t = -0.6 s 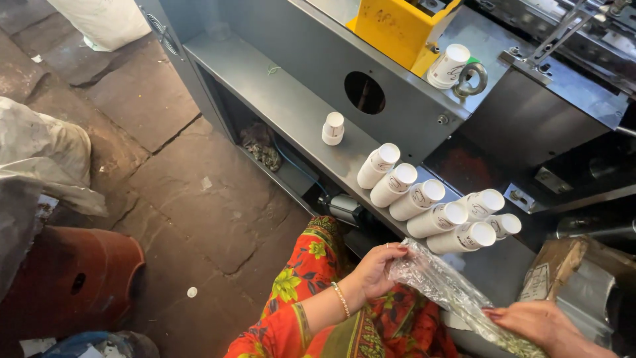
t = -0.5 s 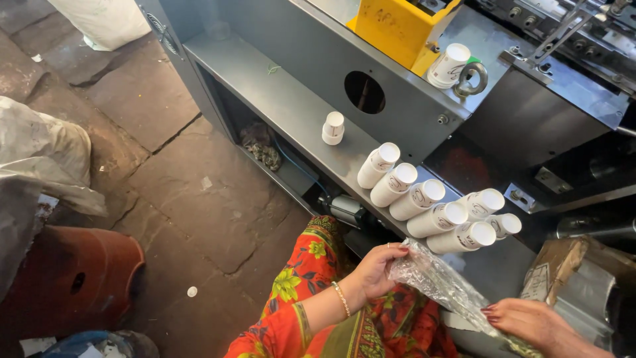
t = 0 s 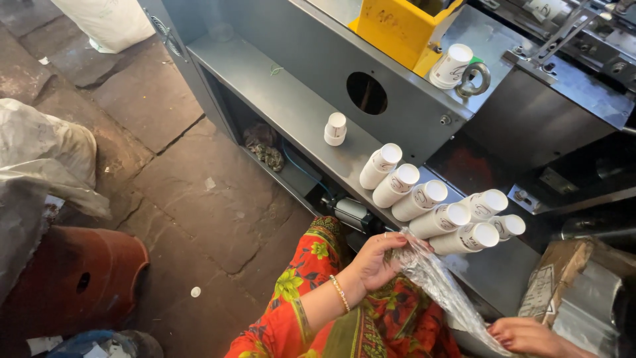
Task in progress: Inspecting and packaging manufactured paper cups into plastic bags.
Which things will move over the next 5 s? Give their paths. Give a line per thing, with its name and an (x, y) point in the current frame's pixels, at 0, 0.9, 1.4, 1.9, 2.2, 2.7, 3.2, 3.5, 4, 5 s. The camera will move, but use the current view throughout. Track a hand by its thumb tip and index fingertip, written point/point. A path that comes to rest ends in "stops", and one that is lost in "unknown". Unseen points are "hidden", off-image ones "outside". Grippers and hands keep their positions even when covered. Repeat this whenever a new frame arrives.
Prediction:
crinkled clear plastic bag: (444, 291) (442, 304) (448, 302) (456, 304) (457, 301) (461, 302) (455, 305) stops
left hand: (403, 241)/(420, 244) (415, 255)/(423, 256) (416, 258)/(420, 258) (420, 260)/(428, 261) (421, 258)/(431, 258) (422, 259)/(432, 261) (420, 261)/(435, 264) (421, 264)/(426, 268) (421, 261)/(426, 260) (420, 262)/(426, 270)
right hand: (513, 346)/(503, 339) (504, 338)/(487, 330) (512, 351)/(493, 338) (527, 350)/(508, 332) outside/(502, 346) outside/(516, 341) outside/(520, 348) outside/(531, 354) (507, 339)/(496, 331) (474, 300)/(470, 294)

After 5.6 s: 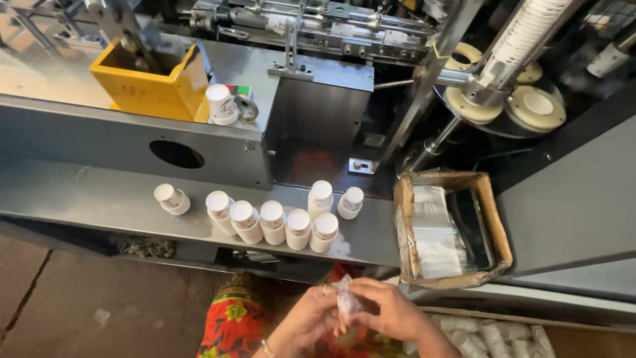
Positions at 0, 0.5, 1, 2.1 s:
crinkled clear plastic bag: (346, 300) (472, 183) (470, 182) (452, 191)
left hand: (341, 293)/(345, 303) (326, 283)/(336, 286) (327, 283)/(336, 288) (307, 256)/(336, 273)
right hand: (352, 315)/(350, 288) (478, 192)/(484, 184) (476, 196)/(477, 190) (445, 195)/(450, 191)

